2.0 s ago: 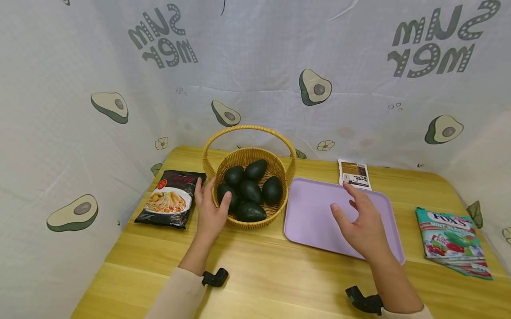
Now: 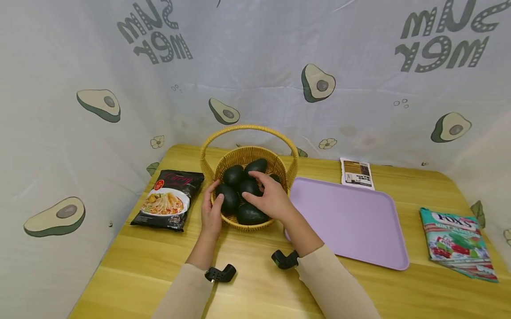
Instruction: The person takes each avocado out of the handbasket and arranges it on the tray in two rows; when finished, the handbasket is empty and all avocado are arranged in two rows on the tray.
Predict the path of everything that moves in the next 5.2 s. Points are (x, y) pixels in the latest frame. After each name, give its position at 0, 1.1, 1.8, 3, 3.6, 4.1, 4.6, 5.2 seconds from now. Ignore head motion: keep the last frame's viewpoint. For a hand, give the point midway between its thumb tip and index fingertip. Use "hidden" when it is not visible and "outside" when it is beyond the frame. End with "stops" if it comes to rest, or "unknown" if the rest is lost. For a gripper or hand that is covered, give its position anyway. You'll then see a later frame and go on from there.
dark green avocado: (249, 189) (247, 186) (247, 178) (275, 179) (301, 171) (315, 170) (306, 180) (303, 183)
right hand: (254, 184) (249, 186) (251, 175) (289, 176) (317, 169) (330, 166) (318, 174) (314, 179)

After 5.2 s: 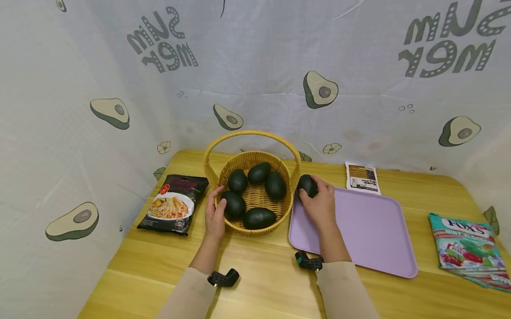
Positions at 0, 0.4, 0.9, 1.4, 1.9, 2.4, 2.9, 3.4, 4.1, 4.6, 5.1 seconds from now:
dark green avocado: (259, 218) (259, 218) (259, 218) (259, 218) (259, 218) (259, 218) (256, 218) (255, 218) (254, 217) (256, 207) (268, 201)
right hand: (318, 183) (317, 185) (318, 185) (329, 172) (301, 188) (267, 208) (258, 216) (260, 218) (258, 214) (263, 206) (279, 200)

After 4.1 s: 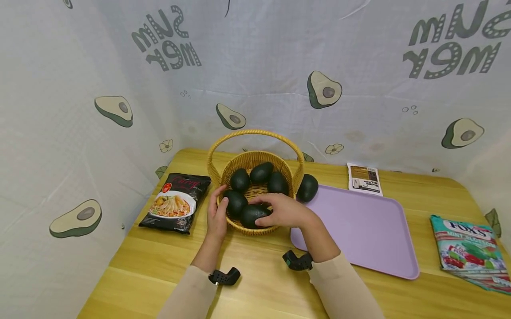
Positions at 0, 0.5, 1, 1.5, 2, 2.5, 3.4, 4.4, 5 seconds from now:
dark green avocado: (256, 216) (259, 207) (271, 201) (288, 192) (308, 186) (335, 181) (355, 192) (349, 196) (351, 197)
right hand: (260, 214) (266, 206) (282, 200) (302, 193) (324, 187) (352, 178) (370, 188) (366, 191) (367, 191)

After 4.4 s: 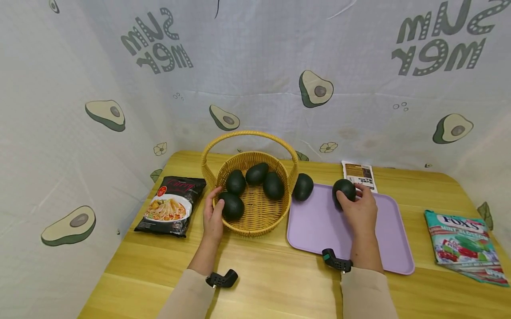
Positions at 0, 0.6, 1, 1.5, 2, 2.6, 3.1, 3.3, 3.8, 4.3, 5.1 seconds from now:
right hand: (360, 188) (361, 188) (359, 188) (360, 188) (368, 183) (364, 171) (323, 183) (301, 187) (267, 200) (247, 204) (236, 204)

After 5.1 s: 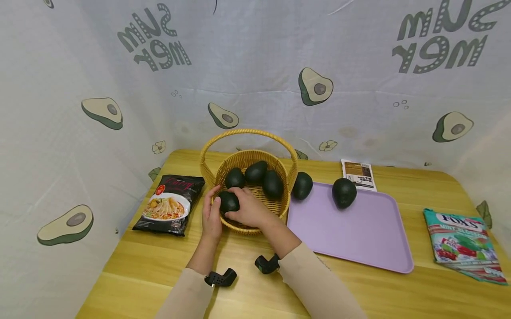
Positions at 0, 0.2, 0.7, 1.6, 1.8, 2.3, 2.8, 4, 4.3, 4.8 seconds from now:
dark green avocado: (228, 203) (229, 203) (233, 195) (239, 182) (239, 181) (248, 181) (269, 184) (358, 172) (384, 175) (405, 188)
right hand: (235, 203) (235, 202) (240, 194) (246, 181) (245, 180) (256, 183) (277, 187) (371, 175) (399, 175) (423, 185)

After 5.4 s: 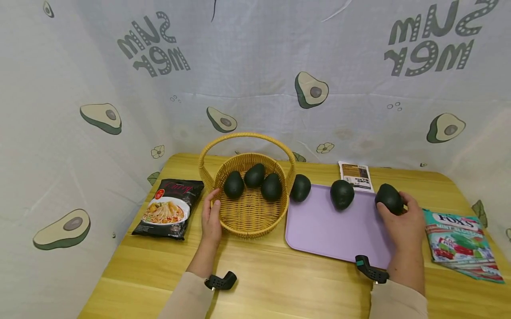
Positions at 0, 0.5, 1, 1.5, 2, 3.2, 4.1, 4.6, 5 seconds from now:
right hand: (406, 199) (404, 199) (405, 199) (404, 199) (404, 200) (403, 201) (408, 196) (397, 179) (377, 176)

